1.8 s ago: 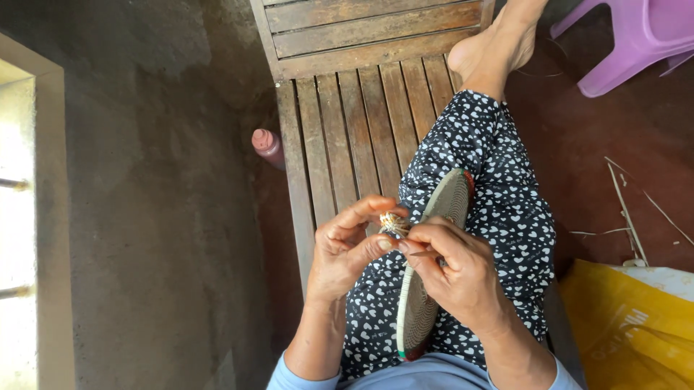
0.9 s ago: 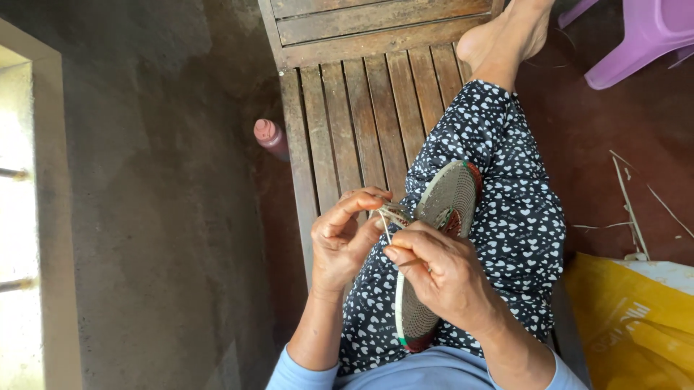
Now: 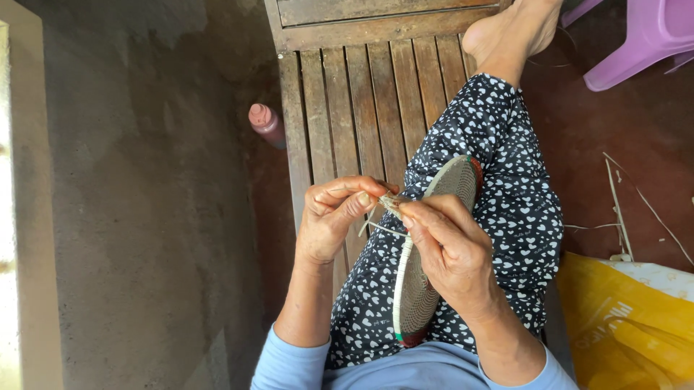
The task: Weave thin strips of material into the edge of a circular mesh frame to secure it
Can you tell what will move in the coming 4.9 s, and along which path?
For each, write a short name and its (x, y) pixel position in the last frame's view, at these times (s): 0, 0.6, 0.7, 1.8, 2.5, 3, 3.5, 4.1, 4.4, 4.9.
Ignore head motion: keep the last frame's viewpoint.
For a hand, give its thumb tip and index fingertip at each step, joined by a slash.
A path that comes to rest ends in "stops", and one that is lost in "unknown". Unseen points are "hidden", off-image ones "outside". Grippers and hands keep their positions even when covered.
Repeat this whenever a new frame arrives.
round woven mesh frame with stem: (432, 247) (425, 249) (423, 249) (427, 247) (434, 250) (446, 251) (454, 251) (458, 249) stops
thin pale weaving strip: (371, 220) (367, 221) (368, 221) (373, 216) (372, 219) (389, 225) (391, 216) (386, 213) (389, 225) (386, 222)
left hand: (376, 193)/(383, 189) (378, 190)/(384, 183) (378, 189)/(384, 182) (380, 191)/(378, 176) (368, 194)/(382, 192) (387, 220)/(395, 209) (387, 224)/(381, 215) (391, 227)/(389, 222) (382, 214)/(376, 217) (372, 200)/(366, 212)
right hand: (407, 214)/(398, 206) (401, 208)/(393, 202) (401, 207)/(394, 200) (397, 204)/(389, 195) (393, 203)/(395, 203) (398, 203)/(397, 202) (396, 221)/(389, 217) (398, 226)/(392, 229) (397, 219)/(388, 214) (396, 211)/(388, 208)

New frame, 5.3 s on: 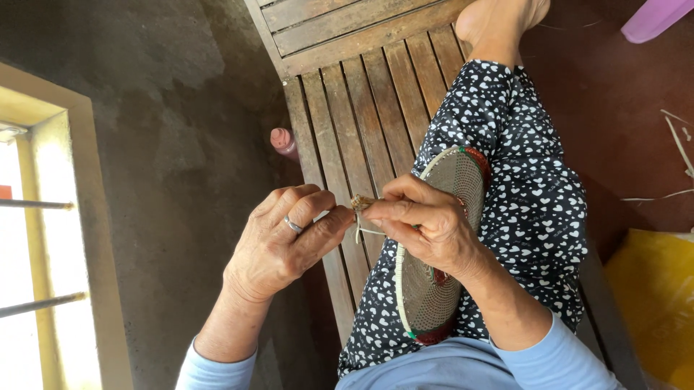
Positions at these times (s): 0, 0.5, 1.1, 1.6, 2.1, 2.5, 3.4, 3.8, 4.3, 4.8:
thin pale weaving strip: (359, 226) (358, 227) (358, 227) (360, 227) (362, 228) (362, 228) (371, 223) (382, 222) (409, 218) (403, 221)
thin metal needle tool: hidden hidden hidden hidden hidden (400, 209) (404, 224) (406, 232) (439, 244) (432, 241)
left hand: (342, 208)/(338, 219) (345, 207)/(341, 219) (346, 209)/(340, 222) (351, 214)/(340, 224) (348, 213)/(358, 206) (347, 205)/(354, 200) (359, 205)/(367, 201) (384, 209)/(377, 182) (401, 211)/(402, 194) (390, 218)/(395, 202)
right hand: (375, 213)/(360, 213) (374, 214)/(358, 212) (375, 211)/(380, 211) (375, 211)/(379, 210) (375, 215)/(384, 210) (374, 215)/(382, 207) (371, 211)/(378, 201) (398, 205)/(399, 216) (432, 218)/(431, 231) (417, 217)/(414, 225)

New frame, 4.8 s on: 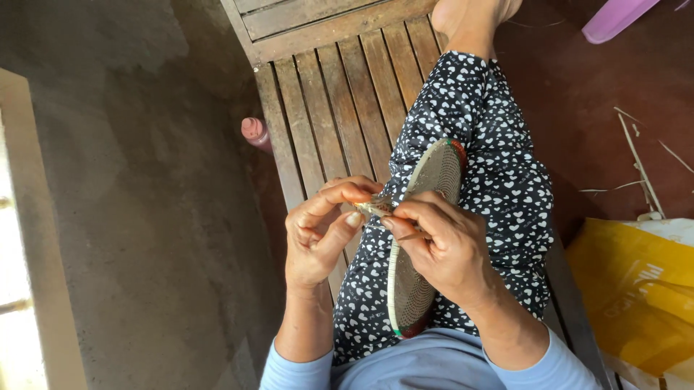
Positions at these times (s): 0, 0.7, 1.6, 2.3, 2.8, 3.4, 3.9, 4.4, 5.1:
round woven mesh frame with stem: (423, 236) (413, 241) (413, 241) (406, 238) (405, 235) (404, 236) (403, 232) stops
thin pale weaving strip: (378, 216) (364, 225) (371, 218) (344, 214) (331, 217) (320, 213) stops
thin metal needle tool: (408, 236) hidden (386, 244) (375, 223) (357, 222) (348, 237) hidden hidden hidden
left hand: (365, 213)/(370, 197) (349, 205)/(365, 196) (364, 214)/(358, 199) (333, 208)/(326, 200) (317, 208)/(307, 208) (331, 216)/(315, 200) (303, 203)/(306, 199) (303, 206)/(306, 202) (308, 203)/(303, 199)
right hand: (393, 211)/(389, 220) (387, 226)/(385, 206) (376, 220)/(374, 232) (357, 216)/(354, 224) (349, 216)/(348, 229) (332, 226)/(331, 238) (343, 208)/(342, 202) (338, 208)/(328, 204) (332, 207)/(325, 207)

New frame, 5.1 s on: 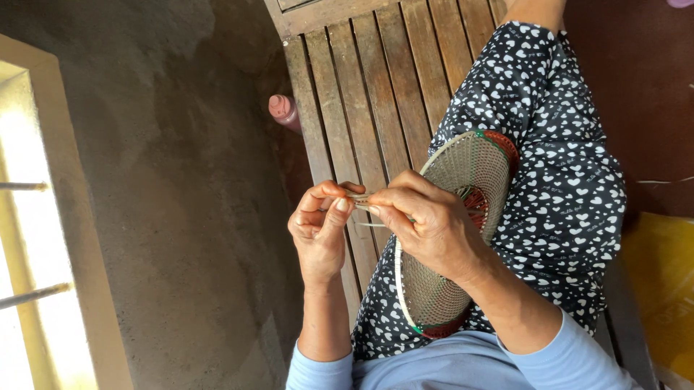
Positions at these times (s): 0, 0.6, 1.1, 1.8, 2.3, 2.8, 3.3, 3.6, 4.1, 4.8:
round woven mesh frame with stem: (451, 232) (453, 233) (460, 237) (463, 237) (464, 236) (465, 233) (467, 233) (467, 234) (467, 233) (462, 234)
thin pale weaving strip: (365, 211) (346, 213) (372, 225) (369, 225) (370, 226) (369, 224) (370, 225) (371, 226) (373, 225) (366, 224)
left hand: (348, 197)/(342, 192) (344, 201)/(346, 193) (359, 221)/(369, 208) (370, 212)/(370, 206) (357, 208)/(358, 213) (347, 201)/(351, 214) (351, 204)/(354, 208) (343, 205)/(358, 207) (361, 207)/(366, 201) (338, 197)/(353, 203)
right hand: (375, 204)/(367, 204) (372, 205)/(367, 201) (386, 208)/(376, 209) (374, 218)/(377, 219) (377, 210)/(376, 203) (374, 207)/(377, 208) (374, 209)/(386, 209) (376, 212)/(387, 207) (375, 209)/(382, 204) (369, 209)/(378, 204)

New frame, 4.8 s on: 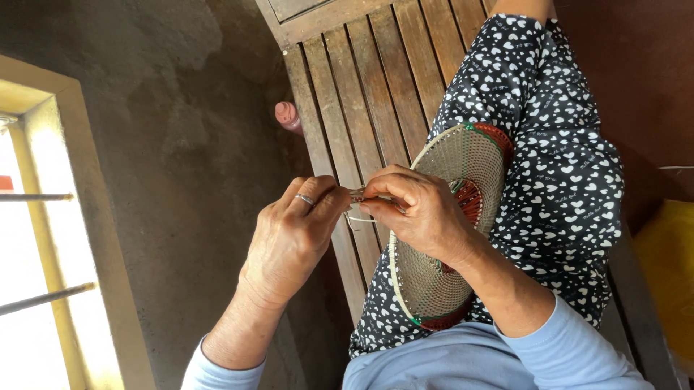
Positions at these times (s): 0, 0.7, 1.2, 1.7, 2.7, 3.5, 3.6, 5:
thin pale weaving strip: (355, 218) (354, 207) (354, 203) (354, 205) stops
left hand: (328, 194)/(341, 198) (345, 191)/(343, 191) (343, 193)/(341, 191) (342, 195)/(339, 195) (339, 195)/(336, 195) (346, 192)/(349, 192) (351, 191)/(354, 190) (357, 182)/(360, 184)
right hand: (359, 204)/(367, 198) (369, 197)/(366, 198) (369, 194)/(367, 199) stops

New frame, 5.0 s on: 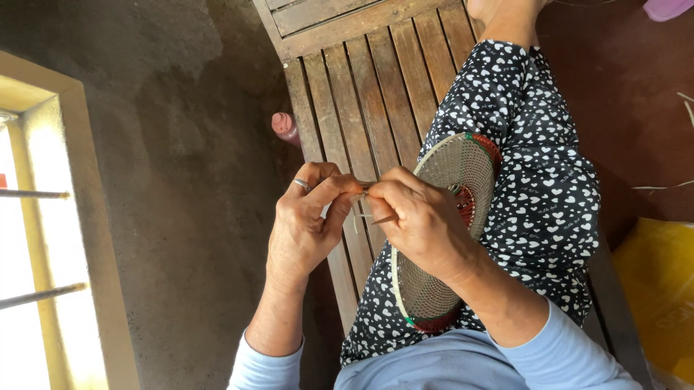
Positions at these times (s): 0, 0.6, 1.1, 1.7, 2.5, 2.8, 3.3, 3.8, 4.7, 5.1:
round woven mesh frame with stem: (441, 231) (444, 234) (447, 236) (446, 236) (452, 237) (456, 236) (454, 237) (444, 233) (437, 228) (434, 227)
thin pale weaving strip: (357, 213) (376, 205) (381, 215) (381, 213) (385, 213) (390, 218) (386, 217) (363, 212) (347, 205) (351, 215)
thin metal needle tool: (384, 220) (410, 222) (414, 225) (419, 230) hidden hidden hidden (392, 230) hidden hidden
left hand: (357, 188)/(361, 189) (374, 207)/(367, 182) (381, 214)/(370, 187) (366, 208)/(366, 191) (369, 212)/(370, 193) (373, 213)/(376, 199) (368, 212)/(372, 197) (347, 205)/(348, 195) (330, 204)/(330, 201) (329, 205)/(330, 200)
right hand: (370, 196)/(371, 200) (393, 212)/(398, 216) (390, 214)/(407, 233) (394, 202)/(382, 204) (399, 208)/(413, 227) (408, 222)/(411, 235) (400, 217)/(402, 225) (373, 217)/(393, 230) (374, 207)/(369, 205) (363, 210)/(354, 205)

